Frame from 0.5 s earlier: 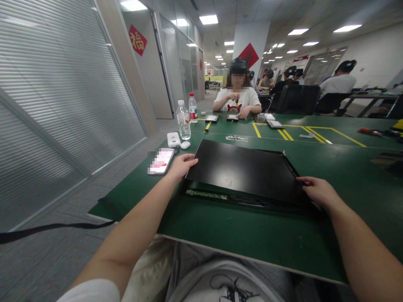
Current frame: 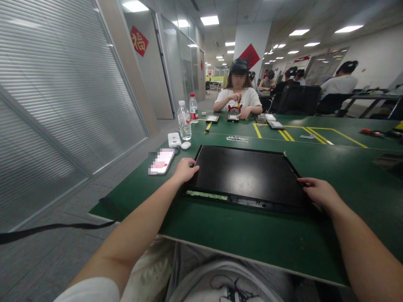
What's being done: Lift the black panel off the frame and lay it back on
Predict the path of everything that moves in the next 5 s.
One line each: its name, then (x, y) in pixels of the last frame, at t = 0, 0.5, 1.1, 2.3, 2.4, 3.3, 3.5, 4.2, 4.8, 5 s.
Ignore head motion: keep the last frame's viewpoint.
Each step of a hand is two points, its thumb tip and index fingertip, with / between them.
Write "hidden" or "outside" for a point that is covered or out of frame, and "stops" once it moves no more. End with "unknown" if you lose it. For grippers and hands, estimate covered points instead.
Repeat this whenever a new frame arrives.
left hand: (198, 168)/(197, 168) (199, 169)/(198, 169) (199, 169)/(198, 169) (198, 170)/(198, 170) (197, 170)/(198, 168) (195, 165)/(198, 165) (195, 161)/(197, 156) (200, 157)/(192, 152) (204, 164)/(199, 155) (204, 166)/(201, 157)

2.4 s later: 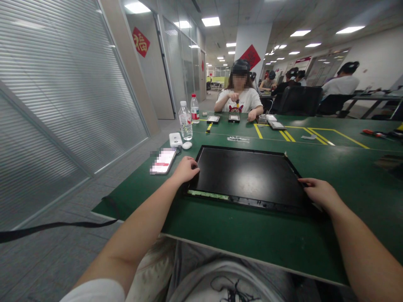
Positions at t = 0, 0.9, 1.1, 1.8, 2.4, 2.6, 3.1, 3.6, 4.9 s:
thin black panel: (246, 174) (245, 172) (245, 169) (245, 169) (245, 169) (245, 170) (244, 171) (244, 171) (246, 161)
left hand: (198, 170)/(199, 168) (196, 165)/(199, 165) (196, 161)/(198, 156) (201, 157)/(193, 153) (205, 164)/(200, 155) (205, 166)/(202, 157) (206, 167)/(202, 158) (205, 168)/(203, 159) (201, 156)/(199, 145)
right hand: (305, 191)/(296, 182) (304, 190)/(296, 182) (304, 190)/(296, 182) (305, 190)/(296, 182) (303, 190)/(296, 182) (304, 190)/(296, 182) (302, 189)/(295, 182) (302, 190)/(295, 182) (304, 176)/(305, 172)

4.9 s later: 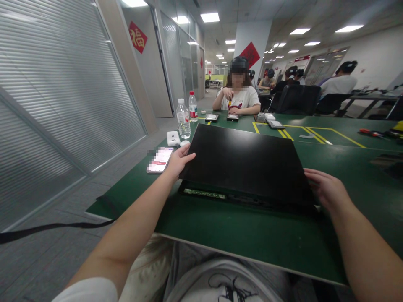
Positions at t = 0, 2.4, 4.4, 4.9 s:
thin black panel: (245, 159) (341, 163) hidden (333, 164)
left hand: (199, 155)/(197, 143) (205, 175)/(203, 166) stops
right hand: (303, 175)/(304, 171) (352, 177)/(365, 179) unknown

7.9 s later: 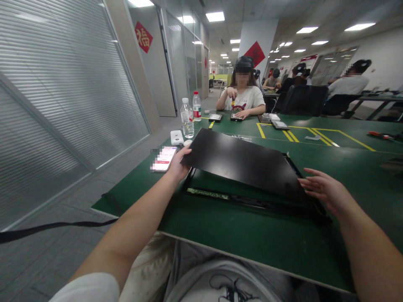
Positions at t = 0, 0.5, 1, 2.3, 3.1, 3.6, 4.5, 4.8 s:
thin black panel: (242, 161) (244, 161) (244, 160) (247, 164) (248, 168) stops
left hand: (192, 151)/(197, 141) (194, 153)/(199, 141) (195, 153)/(200, 141) (199, 156)/(202, 145) (201, 156)/(200, 152) (202, 159)/(203, 153) stops
right hand: (304, 180)/(302, 170) (305, 179)/(304, 173) (305, 179)/(305, 174) (306, 179)/(307, 180) (305, 182)/(306, 182) (306, 181)/(307, 182) (306, 181)/(303, 183) (305, 181)/(302, 183)

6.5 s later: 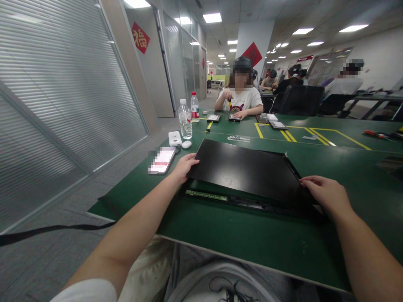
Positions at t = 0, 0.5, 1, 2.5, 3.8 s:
left hand: (201, 162)/(200, 154) (200, 162)/(200, 155) (200, 162)/(200, 155) (200, 162)/(200, 155) (200, 171)/(198, 167)

